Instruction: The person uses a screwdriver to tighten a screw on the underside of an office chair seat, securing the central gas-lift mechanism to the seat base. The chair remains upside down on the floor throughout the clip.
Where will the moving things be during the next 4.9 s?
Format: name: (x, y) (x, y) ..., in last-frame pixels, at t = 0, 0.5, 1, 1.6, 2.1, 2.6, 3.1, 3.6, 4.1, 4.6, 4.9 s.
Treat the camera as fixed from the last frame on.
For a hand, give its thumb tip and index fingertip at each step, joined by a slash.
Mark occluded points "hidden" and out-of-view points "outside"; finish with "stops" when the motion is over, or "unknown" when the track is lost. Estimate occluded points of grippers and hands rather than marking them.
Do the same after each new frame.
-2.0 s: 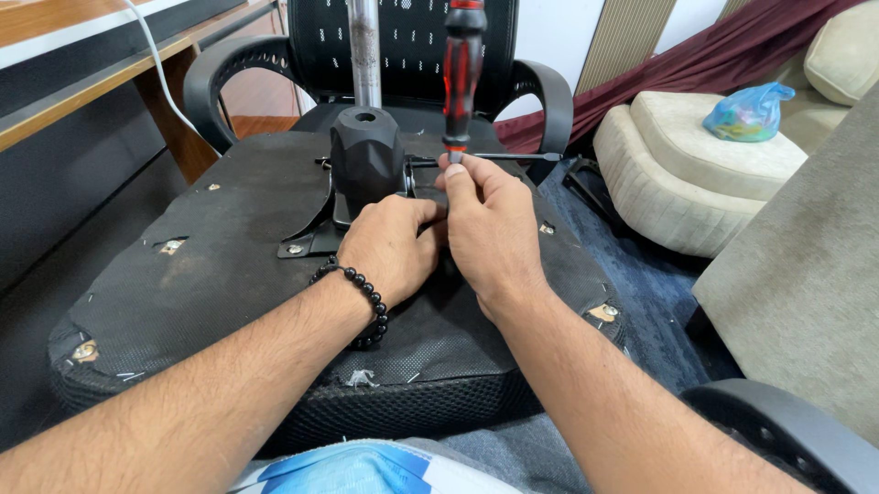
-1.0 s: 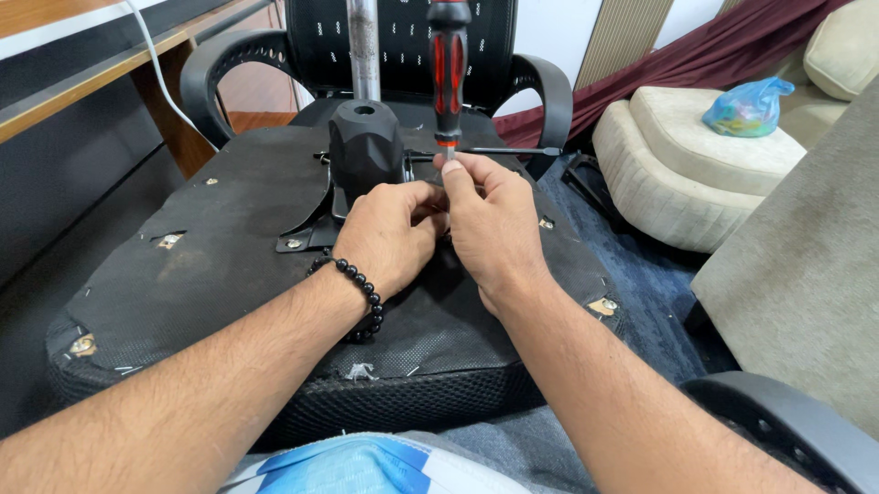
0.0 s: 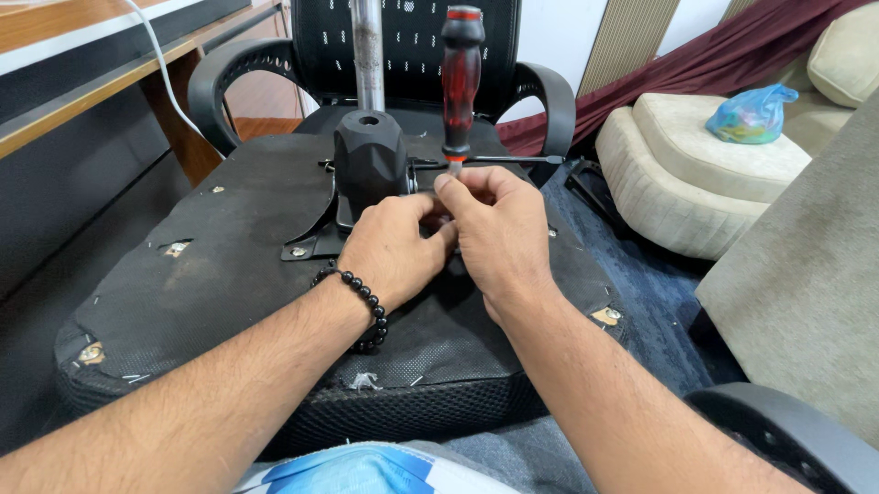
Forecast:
red and black screwdriver: (459, 100) (478, 103) (488, 118) (457, 96) (466, 106) (472, 101) (480, 108) (450, 107) stops
left hand: (458, 226)/(452, 216) (455, 230)/(455, 223) (452, 233)/(449, 228) (449, 228)/(451, 225) (456, 231)/(450, 223) (453, 229)/(451, 227) (455, 233)/(451, 223) (454, 223)/(449, 217) (449, 221)/(449, 225) (452, 228)/(440, 229) (452, 230)/(443, 227)
right hand: (443, 179)/(442, 183) (445, 177)/(434, 177) (434, 179)/(454, 203) (447, 175)/(430, 178) (435, 182)/(456, 195) (449, 179)/(437, 178) (439, 178)/(454, 187) (433, 185)/(443, 194) (439, 181)/(436, 175) (439, 182)/(436, 187) (434, 186)/(445, 191)

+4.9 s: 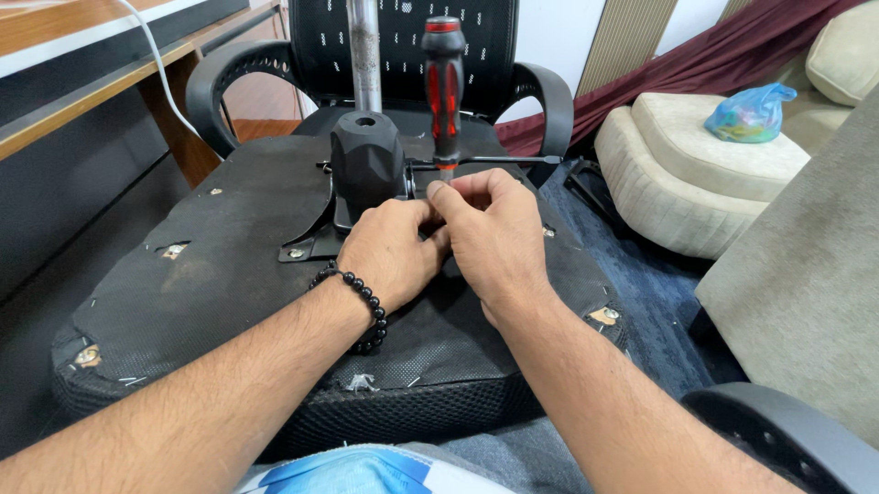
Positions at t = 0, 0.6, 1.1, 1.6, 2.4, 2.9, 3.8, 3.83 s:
red and black screwdriver: (445, 107) (469, 105) (458, 103) (456, 101) (483, 104) (471, 102) stops
right hand: (436, 187)/(446, 192) (447, 180)/(456, 184) (442, 182)/(455, 179) (443, 181)/(431, 188) (446, 184)/(447, 181) (445, 187)/(453, 186) (451, 176)/(441, 184) (449, 176)/(440, 185)

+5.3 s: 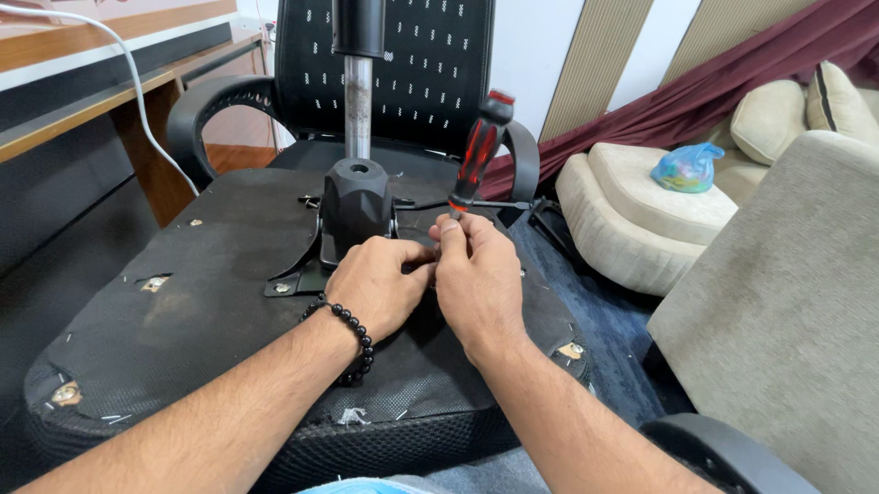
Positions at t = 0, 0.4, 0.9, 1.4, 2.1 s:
red and black screwdriver: (477, 161) (441, 158) (493, 171) (470, 157) (459, 156)
right hand: (443, 221)/(435, 229) (429, 225)/(438, 213) (448, 214)/(471, 213) (444, 211)/(441, 213) (435, 213)/(451, 211)

